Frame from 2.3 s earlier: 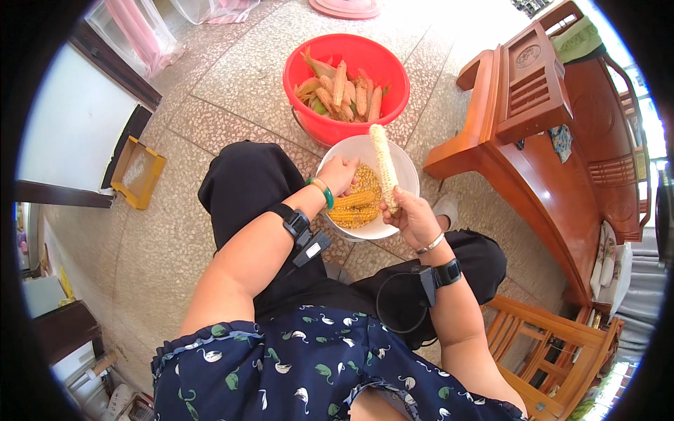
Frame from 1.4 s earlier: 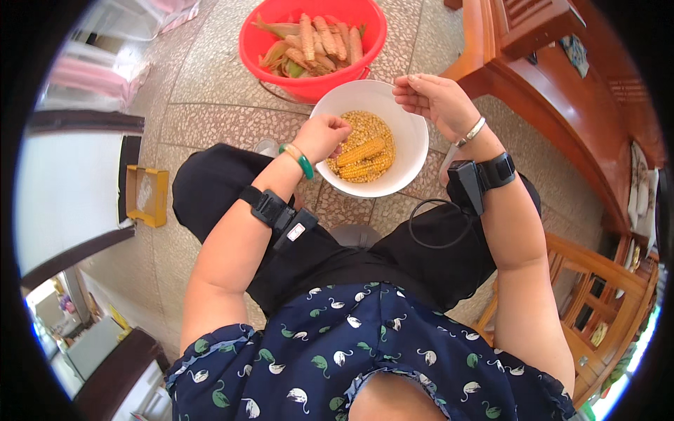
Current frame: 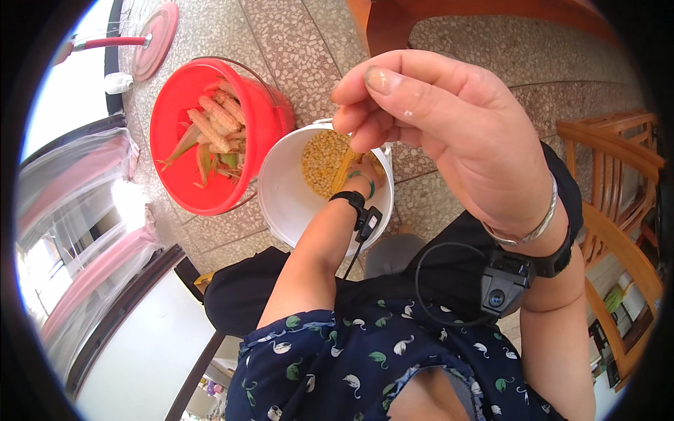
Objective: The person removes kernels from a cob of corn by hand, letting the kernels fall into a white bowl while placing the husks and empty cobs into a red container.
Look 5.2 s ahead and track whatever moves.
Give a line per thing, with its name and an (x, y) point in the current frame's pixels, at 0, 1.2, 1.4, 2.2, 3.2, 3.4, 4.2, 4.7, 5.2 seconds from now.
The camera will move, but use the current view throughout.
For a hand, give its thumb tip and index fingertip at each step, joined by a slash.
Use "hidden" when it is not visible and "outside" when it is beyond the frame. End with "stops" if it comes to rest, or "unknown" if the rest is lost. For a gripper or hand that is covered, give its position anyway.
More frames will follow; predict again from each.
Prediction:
yellow ear of corn: hidden (346, 185) (332, 190) (326, 205) (312, 207) (311, 210) (350, 201) (345, 197) (337, 210)
left hand: (376, 173)/(370, 161) (340, 186)/(338, 167) (316, 184)/(316, 180) (286, 196)/(300, 195) (283, 190)/(294, 187) (287, 190)/(300, 191) (316, 184)/(321, 183) (320, 183)/(317, 174) (332, 198)/(319, 172)
right hand: (393, 70)/(344, 94) (329, 166)/(315, 177) (330, 203)/(329, 185) (337, 233)/(343, 217) (341, 250)/(357, 257) (318, 200)/(330, 211) (224, 123)/(239, 109) (226, 135)/(233, 128) (309, 179)/(303, 175)

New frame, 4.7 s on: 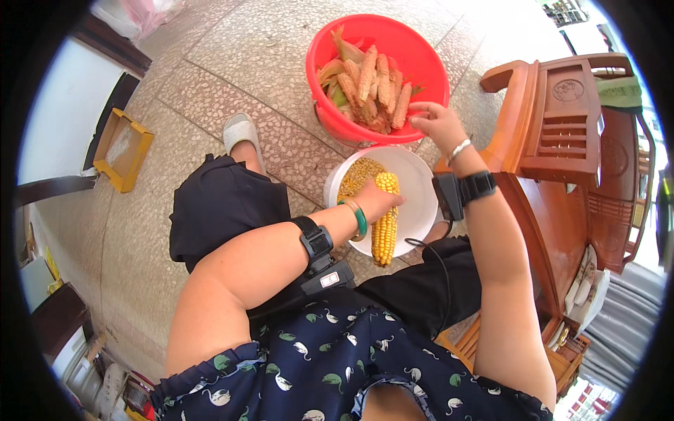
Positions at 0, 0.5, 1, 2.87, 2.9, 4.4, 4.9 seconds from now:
yellow ear of corn: (385, 218) (379, 221) (366, 225) (372, 225) (372, 226) (377, 230) (377, 227)
left hand: (402, 199)/(384, 188) (406, 215)/(399, 191) (393, 225)/(381, 200) (403, 218)/(395, 211) (401, 218)/(393, 212) (395, 225)/(374, 203) (396, 223)/(376, 207)
right hand: (413, 112)/(410, 112) (415, 193)/(407, 185) (407, 202)/(402, 197) (400, 195)/(390, 188) (399, 196)/(389, 189) (402, 194)/(389, 194) (413, 191)/(397, 190)

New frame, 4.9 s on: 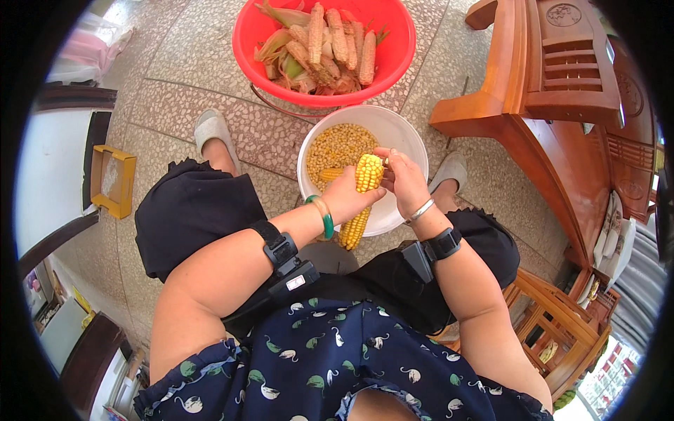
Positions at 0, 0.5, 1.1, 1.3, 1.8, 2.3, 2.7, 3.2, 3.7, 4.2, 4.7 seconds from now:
yellow ear of corn: (360, 201) (359, 196) (360, 199) (361, 200) (364, 195) (368, 201) (365, 198) (374, 201) (371, 198) (369, 201) (371, 203)
left hand: (381, 192)/(359, 177) (379, 193)/(363, 179) (381, 205)/(378, 181) (382, 207)/(367, 183) (384, 198)/(357, 178) (387, 205)/(359, 181) (386, 203)/(360, 180) (393, 206)/(373, 183) (386, 208)/(369, 179) (386, 208)/(362, 182) (388, 210)/(372, 190)

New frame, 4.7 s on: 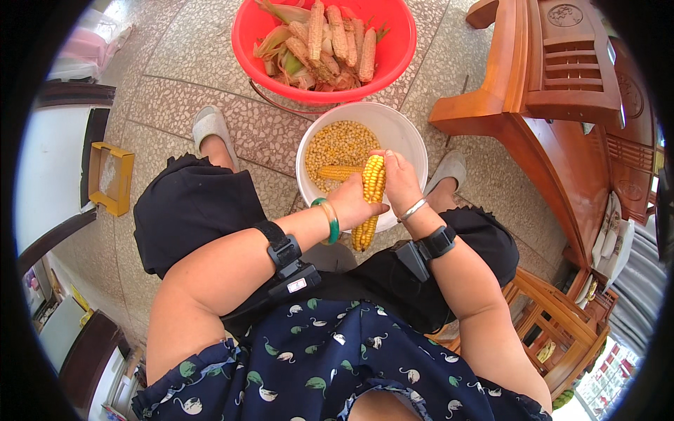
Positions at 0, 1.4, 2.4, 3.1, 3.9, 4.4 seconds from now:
left hand: (387, 207)/(371, 187) (388, 198)/(381, 189) (385, 198)/(375, 179) (392, 201)/(377, 181) (393, 212)/(373, 183) (399, 214)/(387, 186)
right hand: (389, 151)/(371, 155) (392, 155)/(383, 157) (401, 147)/(389, 147) (393, 146)/(375, 146) (398, 146)/(378, 151) (394, 149)/(378, 152)

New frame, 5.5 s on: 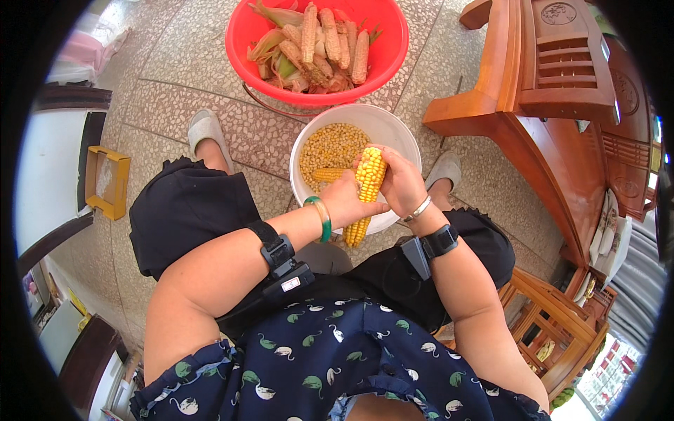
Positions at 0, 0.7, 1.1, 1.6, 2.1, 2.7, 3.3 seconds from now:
yellow ear of corn: (364, 196) (365, 192) (358, 194) (355, 198) (346, 202) (337, 199) (340, 193)
left hand: (383, 210)/(355, 181) (382, 210)/(361, 181) (370, 205)/(349, 181) (368, 210)/(346, 183) (361, 205)/(353, 189) (352, 206)/(348, 196) (353, 200)/(347, 196)
right hand: (387, 150)/(368, 149) (389, 148)/(373, 147) (387, 154)/(379, 147) (381, 161)/(374, 156) (372, 155)/(366, 148) (361, 159)/(352, 154) (362, 162)/(355, 155)

